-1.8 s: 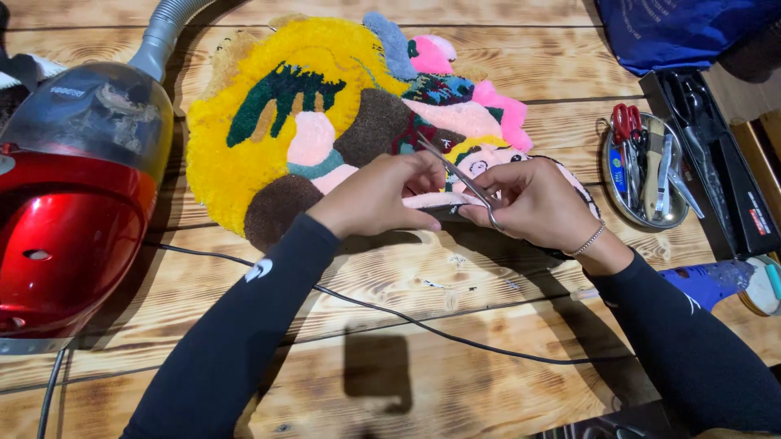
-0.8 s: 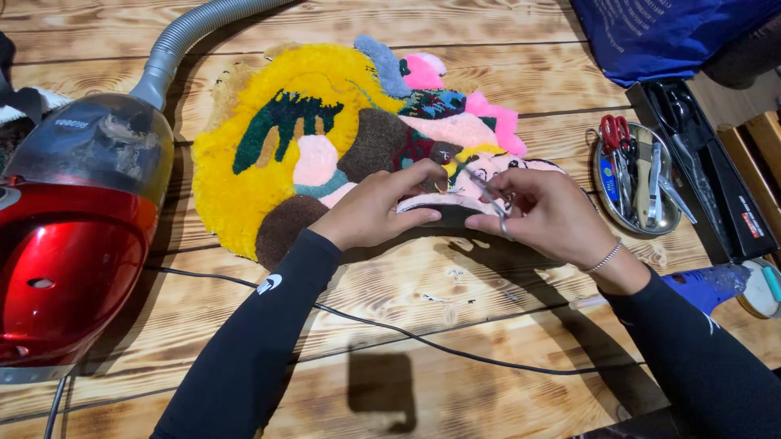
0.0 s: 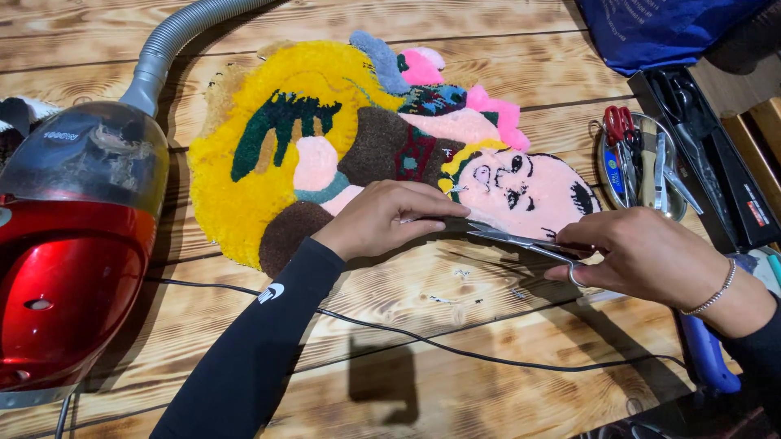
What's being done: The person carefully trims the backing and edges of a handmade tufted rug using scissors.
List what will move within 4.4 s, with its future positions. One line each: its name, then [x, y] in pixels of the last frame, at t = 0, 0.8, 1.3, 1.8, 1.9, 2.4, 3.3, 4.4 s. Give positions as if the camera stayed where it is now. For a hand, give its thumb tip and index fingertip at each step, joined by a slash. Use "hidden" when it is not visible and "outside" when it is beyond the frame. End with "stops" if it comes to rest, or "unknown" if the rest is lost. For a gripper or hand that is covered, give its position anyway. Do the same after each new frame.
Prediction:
silver metal scissors: [532, 245] [530, 247] [528, 254] [526, 254] [525, 254] [524, 249] [518, 232] [519, 231]
right hand: [550, 282]/[556, 239] [547, 287]/[573, 261] [552, 296]/[567, 267] [548, 296]/[561, 259] [551, 296]/[554, 254] [543, 291]/[564, 260] [550, 257]/[562, 245] [549, 254]/[571, 244]

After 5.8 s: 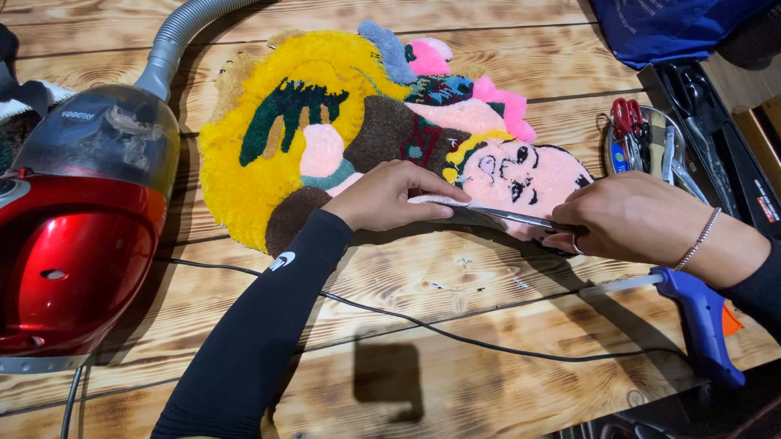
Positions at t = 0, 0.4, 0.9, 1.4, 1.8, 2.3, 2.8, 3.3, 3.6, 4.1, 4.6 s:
silver metal scissors: [522, 218] [518, 219] [517, 218] [517, 215] [516, 215] [516, 216] [517, 218] [510, 211] [514, 213] [509, 208] [508, 210]
right hand: [551, 246]/[571, 229] [546, 254]/[564, 230] [544, 248]/[560, 229] [554, 241]/[561, 225] [551, 242]/[556, 226] [551, 244]/[560, 225] [547, 242]/[565, 227] [556, 233]/[561, 221] [548, 239]/[558, 222] [561, 227]/[560, 215] [551, 236]/[556, 219]

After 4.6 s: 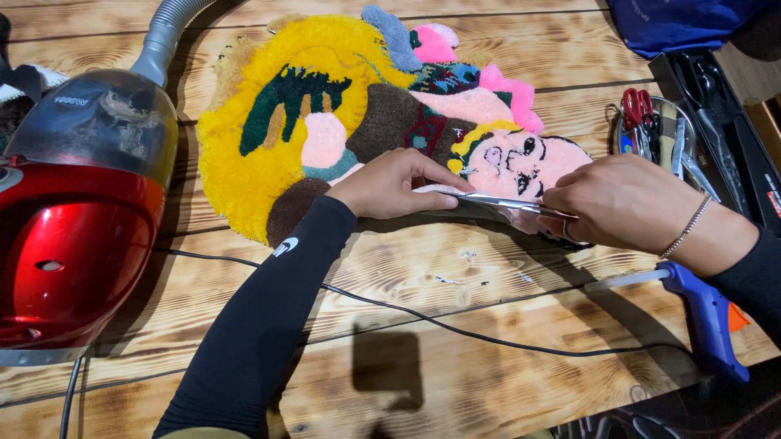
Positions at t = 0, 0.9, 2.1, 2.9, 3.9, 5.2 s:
left hand: [452, 207]/[469, 189] [452, 207]/[467, 190] [446, 212]/[450, 197] stops
right hand: [556, 231]/[562, 214] [568, 220]/[572, 207] [571, 221]/[569, 208] [564, 219]/[560, 205] [555, 218]/[560, 208] [549, 235]/[543, 221]

